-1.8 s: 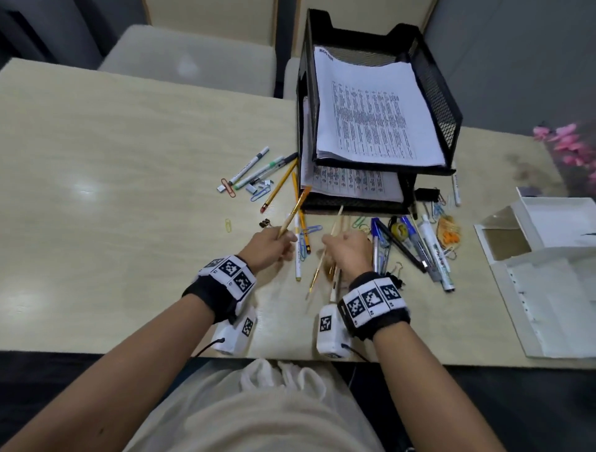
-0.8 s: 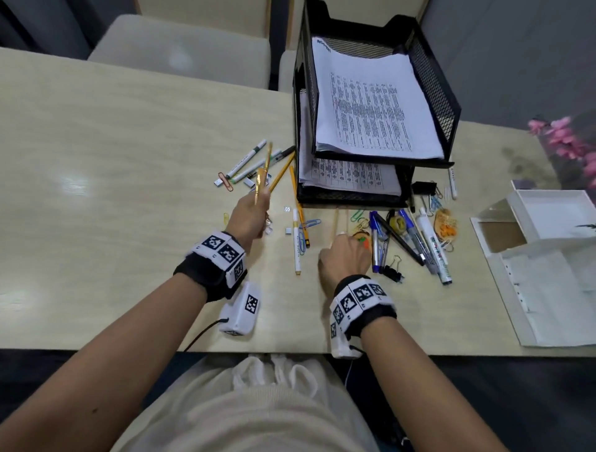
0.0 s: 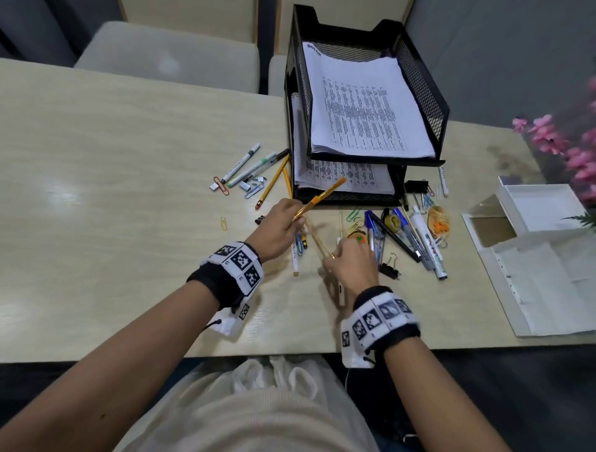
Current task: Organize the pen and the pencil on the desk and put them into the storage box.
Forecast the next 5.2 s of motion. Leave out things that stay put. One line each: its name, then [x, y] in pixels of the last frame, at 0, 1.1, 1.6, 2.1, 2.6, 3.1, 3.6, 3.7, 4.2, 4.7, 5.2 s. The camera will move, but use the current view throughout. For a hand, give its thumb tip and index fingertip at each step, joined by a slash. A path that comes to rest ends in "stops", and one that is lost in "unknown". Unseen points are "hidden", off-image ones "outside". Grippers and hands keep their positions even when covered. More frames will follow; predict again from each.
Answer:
wide orange paintbrush: [312, 202] [279, 216] [325, 214] [244, 204] [263, 223] [396, 186] outside outside outside stops
wooden paintbrush: hidden hidden hidden hidden [264, 227] [404, 193] outside outside outside outside outside
slim wooden paintbrush: [319, 241] [290, 251] [273, 237] [257, 225] [262, 232] [408, 199] outside outside outside outside outside
white pen with orange band: hidden [345, 248] [370, 228] [328, 212] hidden hidden hidden hidden hidden hidden [307, 242]
slim white marker: hidden hidden hidden hidden hidden hidden hidden hidden [448, 236] [452, 230] [456, 223]
left hand: [303, 216]/[307, 207] [276, 229]/[281, 240] [310, 226]/[314, 207] [238, 227]/[232, 225] [249, 239]/[240, 240] [385, 202]/[381, 211] outside outside [593, 289]/[594, 272] [448, 225]/[439, 227] [418, 223]/[418, 236]
right hand: [326, 260]/[332, 260] [340, 254]/[348, 254] [346, 224]/[344, 228] [325, 217]/[323, 206] [296, 223]/[286, 224] [410, 177]/[404, 183] outside outside outside [487, 240]/[479, 240] [447, 259]/[449, 261]

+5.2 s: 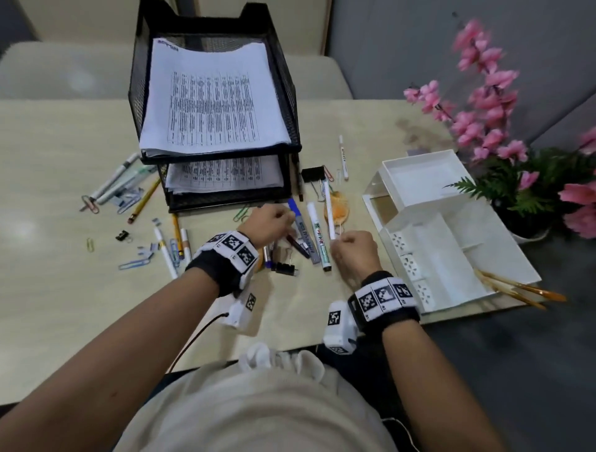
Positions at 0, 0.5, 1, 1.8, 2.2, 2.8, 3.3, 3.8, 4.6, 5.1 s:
slim white marker: [330, 209] [280, 186] [258, 199] [426, 192] hidden hidden hidden hidden hidden hidden
white marker with black band: [319, 237] [317, 227] [268, 203] [426, 193] [472, 186] [455, 205] stops
grey marker with blue cap: [304, 229] [304, 229] [304, 229] [520, 196] [494, 212] [475, 226] stops
thin white pen: [344, 158] [344, 158] [344, 158] [344, 158] [344, 158] [343, 153] [343, 148] [286, 200] [258, 210] [244, 184]
slim black pen: [298, 177] [298, 177] [298, 177] [298, 177] [298, 177] [298, 177] [298, 177] [298, 177] [271, 182] [252, 186]
long black pen: [297, 246] [297, 246] [297, 246] [297, 246] [297, 246] [297, 246] [297, 246] [297, 246] [297, 246] [278, 227]
left hand: [292, 214]/[294, 228] [285, 192]/[287, 209] [272, 195]/[273, 196] [439, 203]/[437, 204] [469, 199]/[455, 193] [388, 166]/[388, 165] [260, 201]/[270, 203] [284, 175]/[290, 182] [263, 192]/[274, 199] [260, 190]/[262, 205]
right hand: [333, 247]/[329, 249] [318, 252]/[326, 246] [306, 211]/[303, 220] [492, 213]/[546, 169] [480, 222]/[497, 191] [431, 157]/[431, 131] [336, 170]/[337, 167] [293, 210]/[300, 193] [293, 221]/[294, 223] [289, 239]/[287, 239]

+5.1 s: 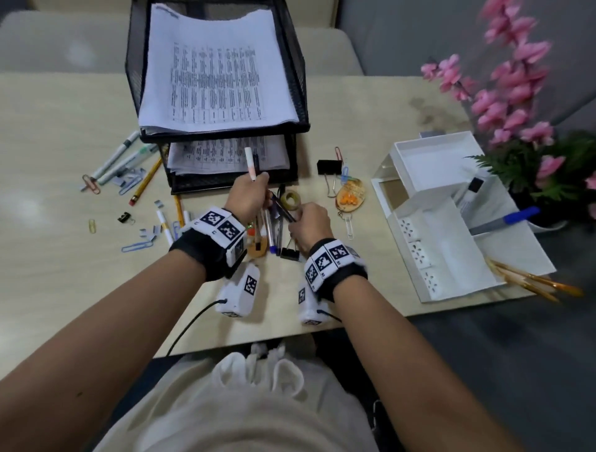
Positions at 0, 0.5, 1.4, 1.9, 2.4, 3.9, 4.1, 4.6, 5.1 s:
thin white pen: [250, 165] [439, 197] hidden hidden hidden hidden hidden hidden hidden
slim black pen: [257, 168] [443, 172] hidden hidden hidden hidden hidden hidden hidden
long black pen: [284, 211] [518, 219] hidden hidden hidden hidden hidden hidden hidden
fine-tipped paintbrush: [318, 221] [318, 221] [318, 221] [314, 219] [310, 218] [218, 167] [237, 167] [498, 132] [542, 178]
clear pen with black cap: [281, 216] [281, 216] [281, 216] [281, 216] [281, 216] [238, 216] [246, 229] [466, 188] [477, 207]
white pen with blue cap: [269, 229] [269, 229] [269, 229] [269, 229] [269, 229] [261, 217] [271, 208] [554, 183] [519, 190]
left hand: [266, 172]/[268, 188] [452, 187]/[447, 191] [480, 182]/[490, 160] [407, 168]/[414, 153] [246, 212]/[255, 213] [240, 183]/[238, 193] [251, 182]/[257, 201] [477, 167]/[469, 163] [492, 199]/[486, 191]
right hand: [295, 224]/[293, 224] [519, 208]/[524, 207] [519, 192]/[523, 170] [480, 178]/[481, 150] [321, 229]/[326, 229] [263, 227]/[266, 230] [266, 222]/[275, 225] [521, 193]/[514, 196] [535, 169]/[534, 175]

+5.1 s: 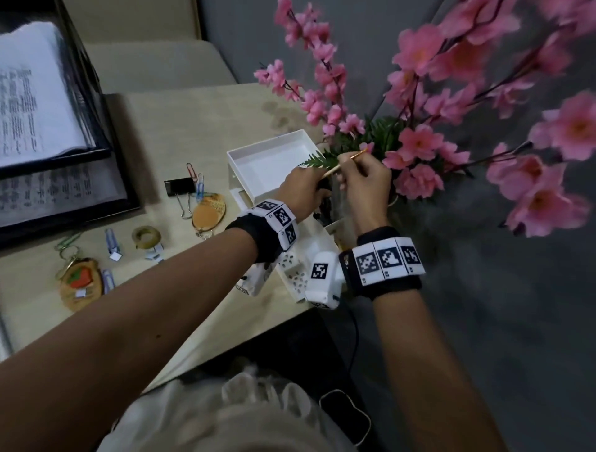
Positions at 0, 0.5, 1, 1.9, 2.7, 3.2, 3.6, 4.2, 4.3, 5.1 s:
white pen with orange band: outside outside outside outside outside outside outside outside outside [312, 162]
fine-tipped paintbrush: [341, 165] [358, 221] hidden hidden hidden hidden hidden hidden hidden hidden
white pen with blue cap: [344, 177] [328, 186] hidden hidden hidden hidden hidden hidden hidden hidden
yellow pencil: outside outside outside outside outside outside outside outside outside [316, 171]
yellow pencil: outside outside outside outside outside outside outside outside outside [380, 175]
left hand: [326, 190]/[323, 182] [332, 218]/[322, 176] [213, 194]/[211, 187] outside outside outside outside outside outside [323, 172]/[316, 182]
right hand: [341, 157]/[336, 164] [378, 218]/[378, 215] [256, 167]/[255, 166] outside outside outside outside outside outside [348, 191]/[343, 201]

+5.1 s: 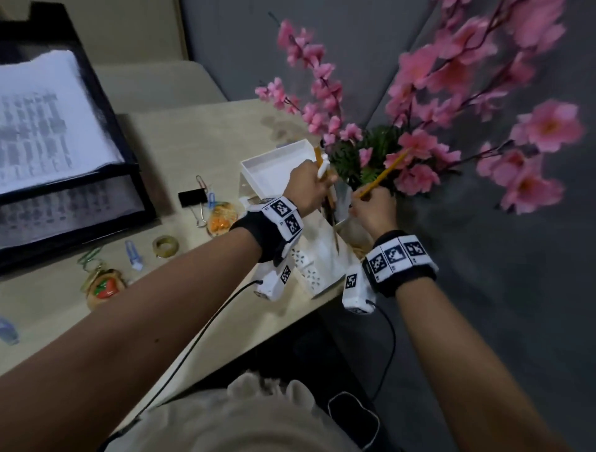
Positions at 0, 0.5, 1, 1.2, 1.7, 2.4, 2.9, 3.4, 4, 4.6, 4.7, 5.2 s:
white pen with orange band: [323, 169] [334, 185] [333, 176] [326, 165] [333, 184] hidden hidden hidden hidden hidden hidden hidden
fine-tipped paintbrush: hidden [329, 250] [332, 252] [378, 208] [367, 229] hidden hidden hidden hidden hidden hidden hidden
yellow pencil: [381, 177] [372, 188] [363, 199] [359, 203] [358, 203] [335, 195] hidden hidden hidden hidden hidden hidden
left hand: [333, 176]/[327, 186] [332, 190]/[324, 186] [339, 176]/[332, 170] [334, 155]/[329, 167] [336, 192]/[331, 189] [314, 197]/[323, 180] [239, 180]/[249, 160] outside outside outside outside outside
right hand: [355, 193]/[351, 203] [339, 242]/[323, 239] [337, 235]/[329, 239] [369, 199]/[361, 216] [384, 209]/[376, 215] [347, 178]/[335, 172] [307, 149]/[293, 131] outside outside outside outside outside

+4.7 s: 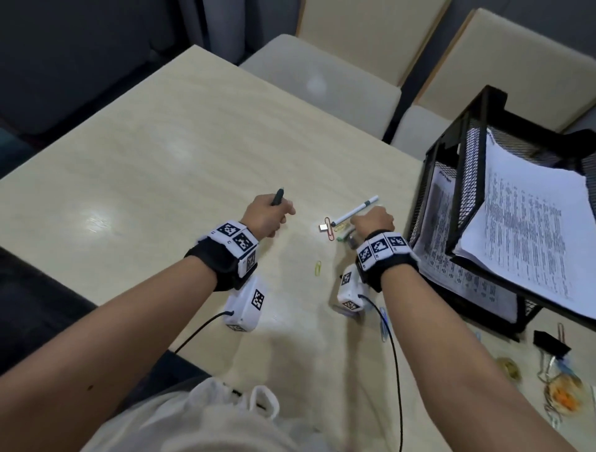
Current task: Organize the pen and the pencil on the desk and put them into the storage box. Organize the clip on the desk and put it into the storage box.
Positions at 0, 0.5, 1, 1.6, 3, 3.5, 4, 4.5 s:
pen with dark green cap: [277, 199] [310, 237] [279, 239] outside hidden hidden hidden hidden
white and green pen: [347, 233] [322, 251] [288, 253] [582, 391] hidden hidden hidden hidden
white pen with grey band: [354, 212] [354, 212] [357, 214] outside outside hidden hidden hidden
wooden keychain with orange design: [565, 394] [565, 394] [565, 394] [565, 394] hidden [564, 391] outside outside
wooden strawberry keychain: [452, 367] [452, 367] [452, 367] [452, 367] [452, 367] [450, 384] [508, 400] outside
left hand: [288, 200]/[293, 213] [320, 205]/[328, 220] [288, 206]/[295, 227] outside outside [460, 378]/[481, 363] [510, 394]/[507, 375] outside
right hand: [357, 217]/[364, 219] [322, 248]/[321, 252] [352, 221]/[360, 222] outside outside [571, 393]/[593, 404] outside outside

